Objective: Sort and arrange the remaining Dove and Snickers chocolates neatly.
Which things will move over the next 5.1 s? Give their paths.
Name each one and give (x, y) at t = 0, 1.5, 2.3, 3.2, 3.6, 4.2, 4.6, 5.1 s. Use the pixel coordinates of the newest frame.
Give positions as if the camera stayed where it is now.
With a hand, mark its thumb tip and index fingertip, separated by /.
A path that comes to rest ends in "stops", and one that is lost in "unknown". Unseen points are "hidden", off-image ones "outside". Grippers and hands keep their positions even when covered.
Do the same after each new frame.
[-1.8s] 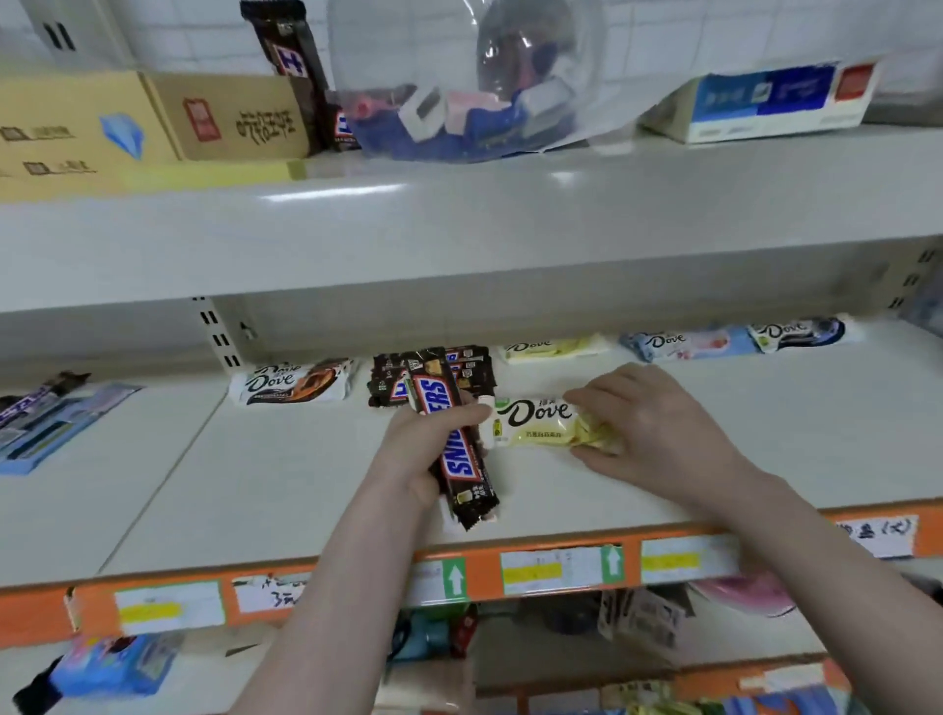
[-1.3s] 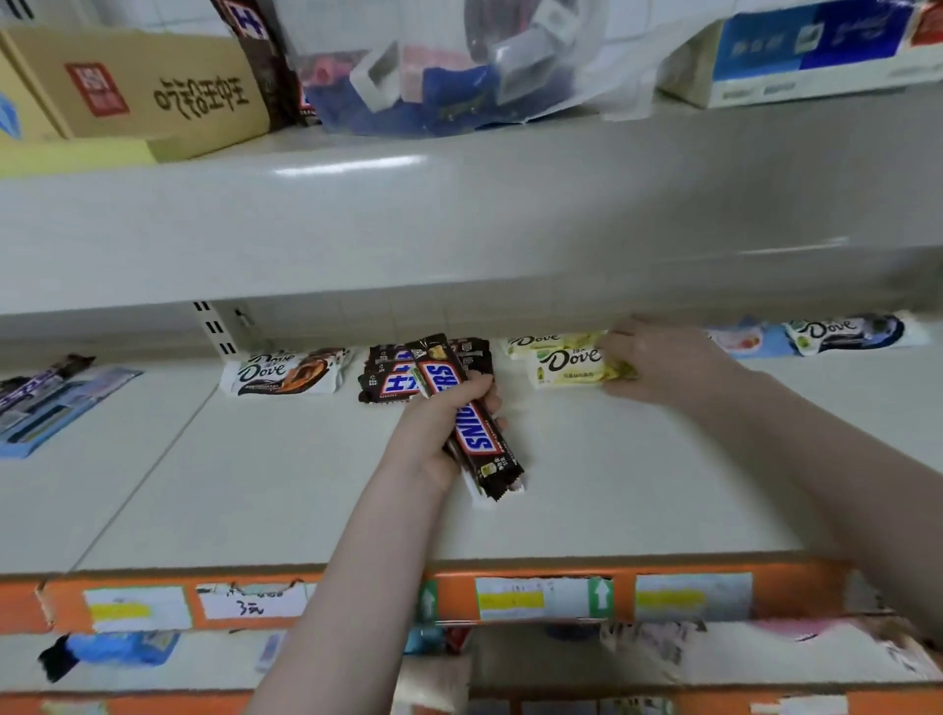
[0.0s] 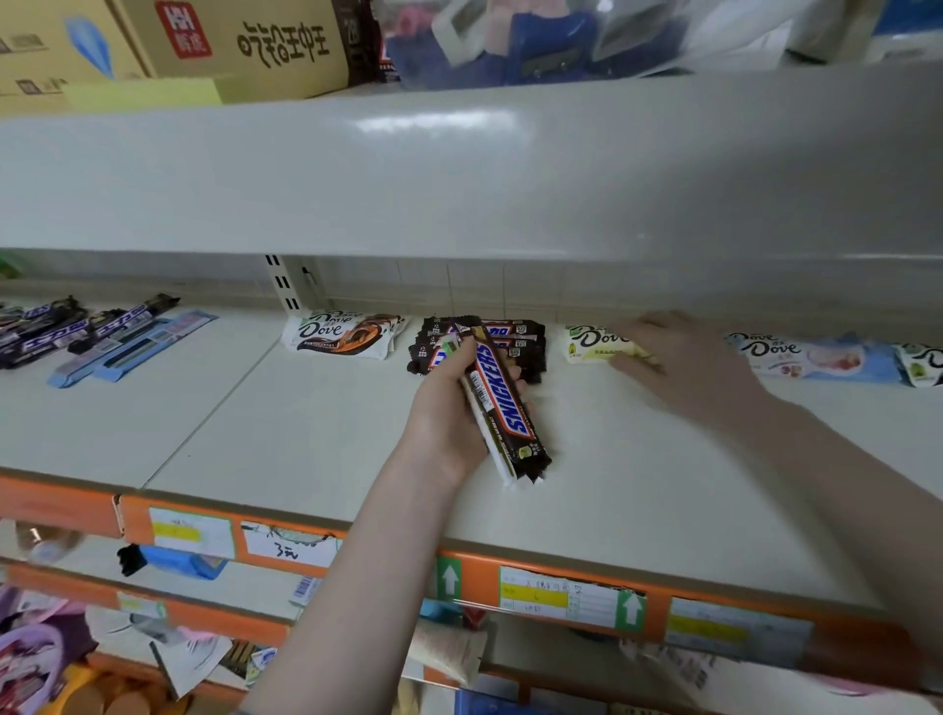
brown Snickers bar: (502, 402) (449, 422) (437, 400) (467, 373) (468, 371) (474, 376) stops
white Dove bar with brown and blue swirl: (488, 427) (405, 448) (356, 437) (382, 400) (388, 395) (406, 401) (579, 414) (875, 441)
left hand: (481, 341)/(510, 358) (453, 395)/(449, 390) (414, 390)/(419, 385) (403, 359)/(399, 351) (394, 345)/(401, 340) (363, 307)/(424, 342) (543, 316)/(567, 330) (839, 410)/(843, 410)
right hand: (615, 354)/(612, 324) (495, 368)/(486, 360) (494, 416)/(482, 376) (507, 391)/(503, 351) (507, 391)/(507, 353) (527, 381)/(530, 351) (706, 438)/(691, 412) outside

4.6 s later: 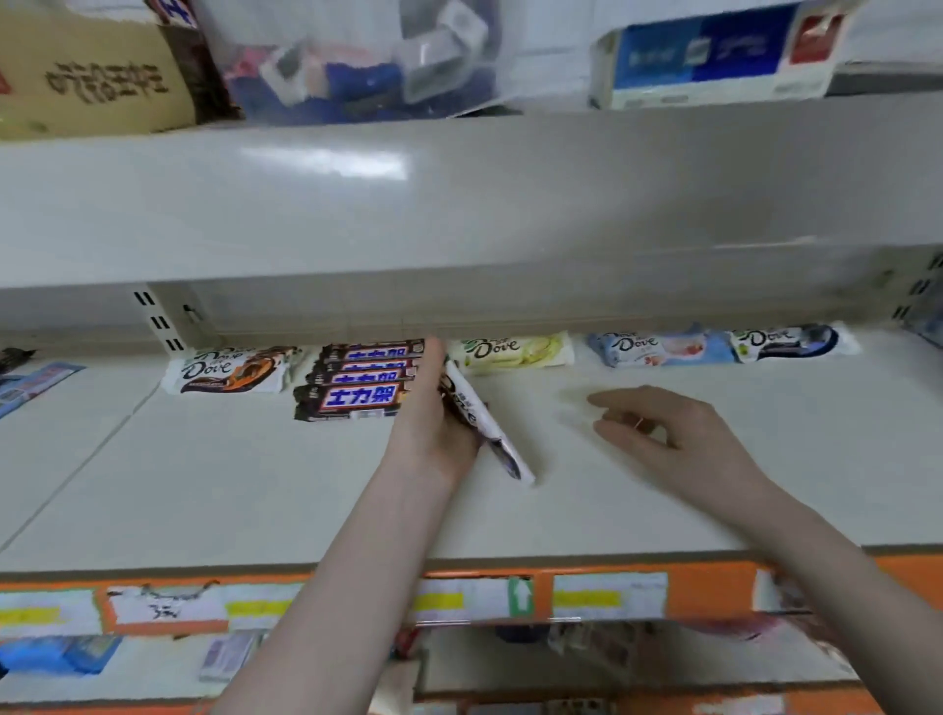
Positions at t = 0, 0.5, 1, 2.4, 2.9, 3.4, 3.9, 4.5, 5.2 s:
white Dove bar with brown and blue swirl: (486, 420) (715, 408) (768, 417) (795, 350) (810, 345) stops
light blue Dove chocolate bar: (32, 386) (32, 386) (32, 386) (32, 386) (32, 386) (32, 386) (32, 386) (32, 386) (27, 412)
left hand: (441, 331)/(465, 342) (695, 385)/(697, 385) (767, 404)/(737, 393) (778, 440)/(742, 405) (722, 444)/(667, 406) (304, 585)/(266, 531) outside outside outside
right hand: (594, 425)/(580, 404) (797, 417)/(801, 397) (816, 439)/(787, 390) (846, 343)/(825, 331) (802, 442)/(784, 419) (396, 559)/(415, 517) outside/(3, 501) outside outside/(48, 385)

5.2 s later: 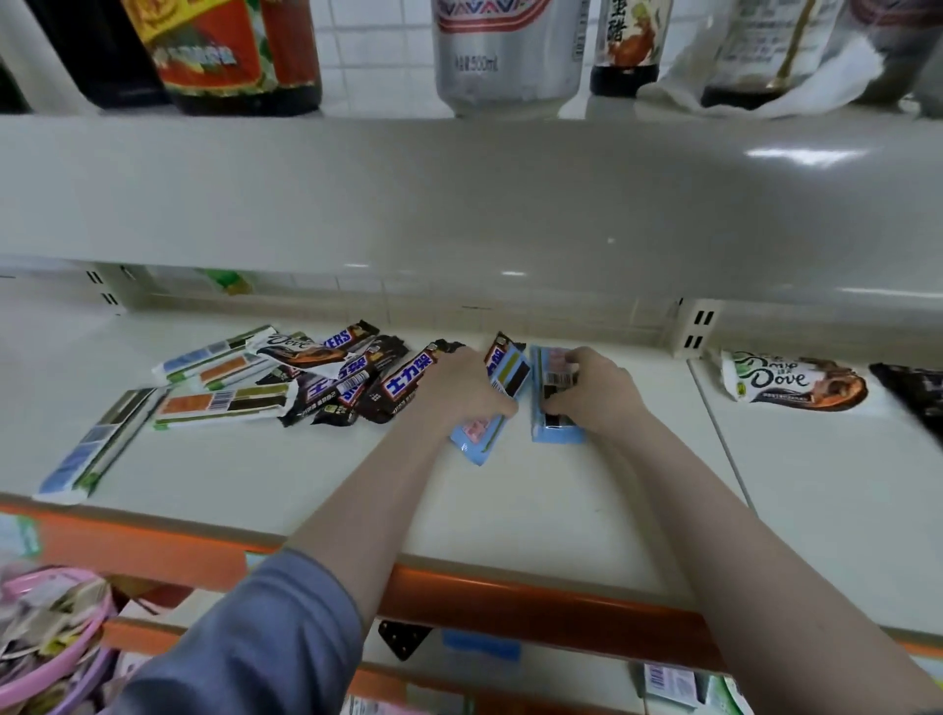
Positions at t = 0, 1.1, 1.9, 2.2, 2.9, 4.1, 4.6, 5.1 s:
light blue Dove chocolate bar: (556, 395) (625, 464) outside outside outside outside outside outside
light blue Dove chocolate bar: (492, 404) (477, 452) outside outside outside outside outside outside
brown Snickers bar: (497, 358) (475, 429) hidden hidden outside outside outside outside
left hand: (503, 412)/(481, 396) (510, 438)/(500, 435) outside outside outside outside outside outside
right hand: (546, 402)/(562, 368) (647, 449)/(622, 458) outside outside outside outside outside outside

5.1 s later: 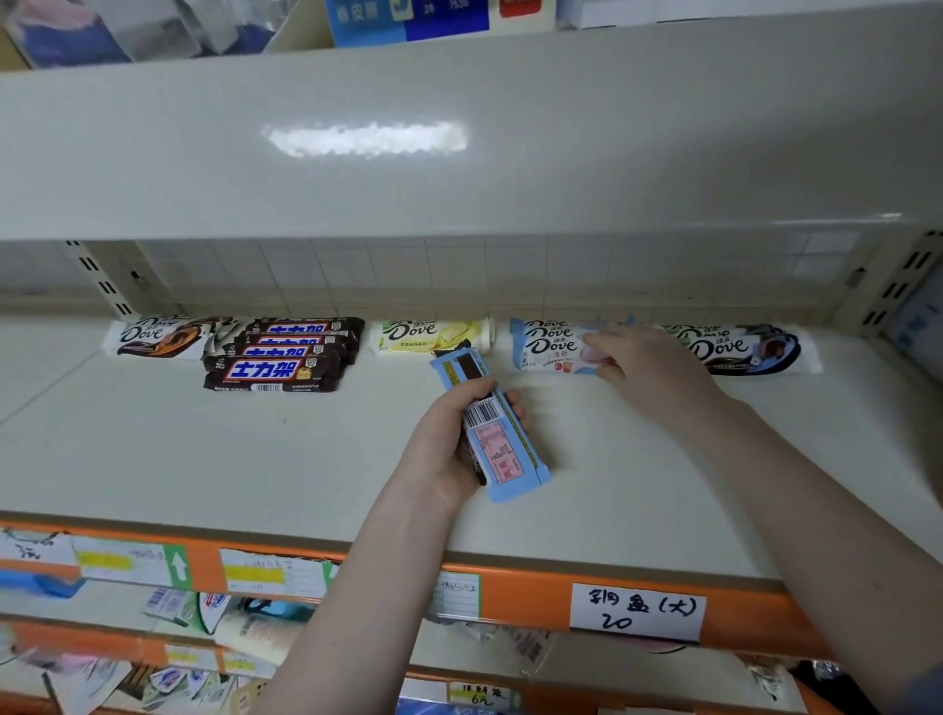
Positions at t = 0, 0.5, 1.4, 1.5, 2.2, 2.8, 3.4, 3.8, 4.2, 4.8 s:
light blue Dove chocolate bar: (491, 423) (492, 401) (515, 414) (520, 420) (544, 380) (565, 393) (583, 368) (586, 367) (582, 367) (607, 367)
brown Snickers bar: (471, 450) (465, 399) (446, 386) (454, 390) (438, 405) (452, 406) (441, 405) (443, 405) (444, 421) (296, 462)
left hand: (500, 381)/(507, 391) (464, 341)/(491, 365) (507, 387)/(486, 371) (515, 393)/(494, 373) (494, 402)/(477, 386) (504, 395)/(492, 387) (482, 392)/(477, 388) (479, 392)/(476, 384) (471, 416)/(489, 398) (327, 478)/(367, 461)
right hand: (598, 362)/(590, 349) (551, 393)/(536, 370) (534, 338)/(527, 318) (527, 341)/(517, 322) (601, 358)/(598, 336) (591, 414)/(581, 359) (608, 381)/(602, 339) (610, 379)/(605, 339) (594, 366)/(593, 339) (368, 379)/(356, 357)

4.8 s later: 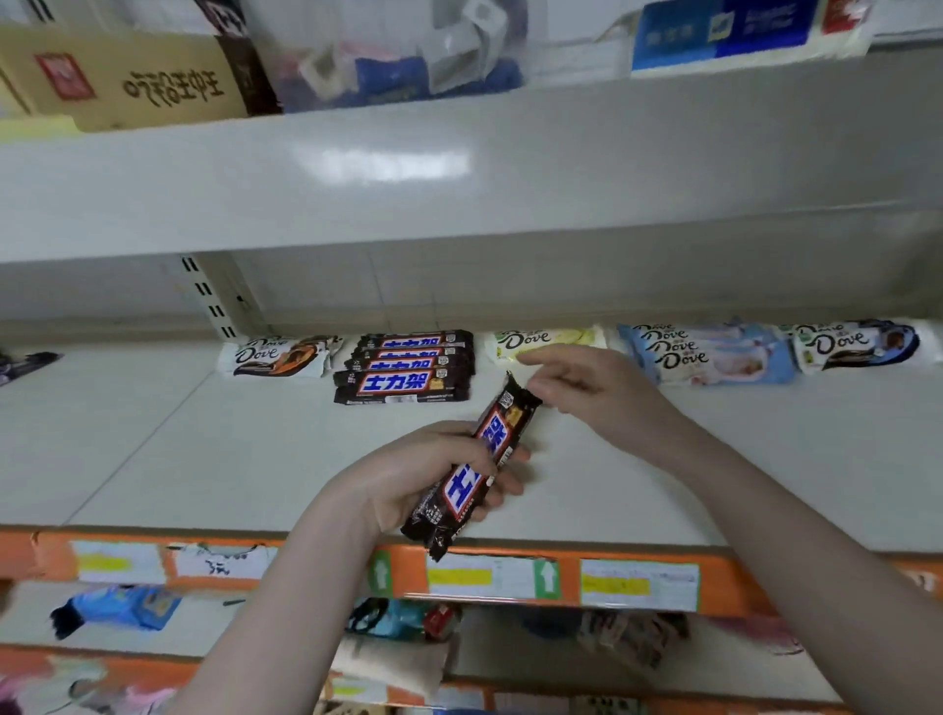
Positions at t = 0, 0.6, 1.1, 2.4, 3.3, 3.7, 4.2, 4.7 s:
brown Snickers bar: (474, 464) (344, 428) (378, 420) (396, 397) stops
brown Snickers bar: hidden (4, 381) (4, 381) (4, 381) (4, 381) (4, 381) (2, 386) (29, 390)
left hand: (500, 479)/(529, 462) (297, 431)/(315, 418) (338, 425)/(333, 400) (234, 473)/(219, 432) outside outside outside outside
right hand: (525, 382)/(509, 362) (417, 404)/(408, 402) (415, 451)/(407, 398) (318, 465)/(333, 429) outside outside outside outside/(24, 356)

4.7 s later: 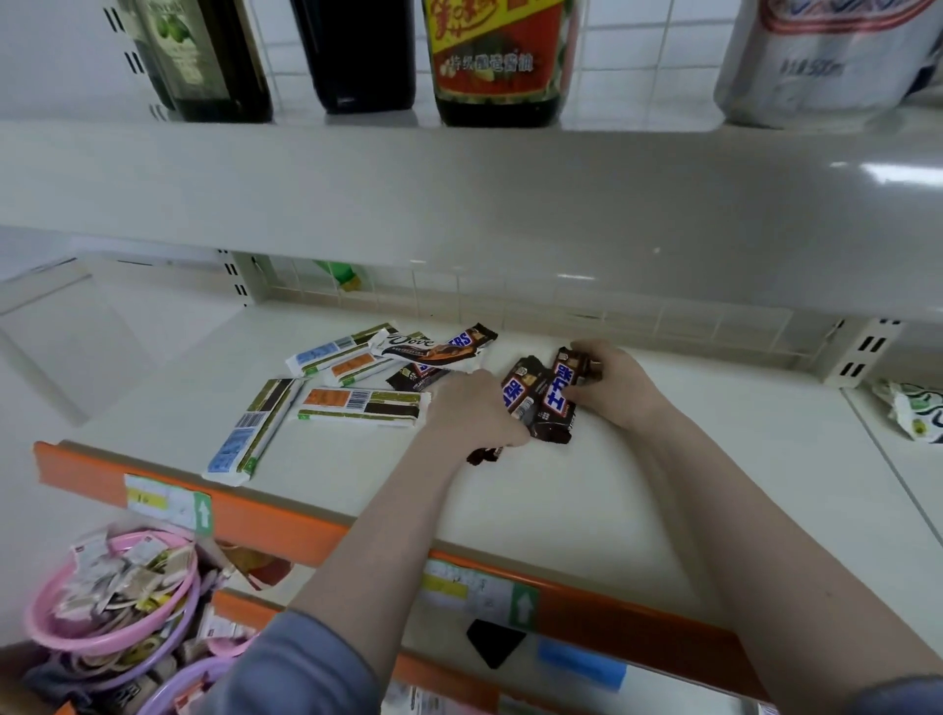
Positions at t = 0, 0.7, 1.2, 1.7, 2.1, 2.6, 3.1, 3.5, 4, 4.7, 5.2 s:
brown Snickers bar: (563, 392) (589, 412) (683, 440) (895, 478) outside outside outside outside outside outside outside
small bunch of brown Snickers bars: (507, 405) (480, 399) (522, 430) (641, 470) outside outside outside outside outside outside outside
left hand: (508, 433)/(492, 417) (527, 419)/(502, 389) (574, 435)/(563, 409) (745, 484)/(705, 450) outside outside outside outside outside outside outside
right hand: (565, 395)/(568, 351) (577, 430)/(578, 410) (677, 437)/(684, 429) outside outside outside outside outside outside outside outside

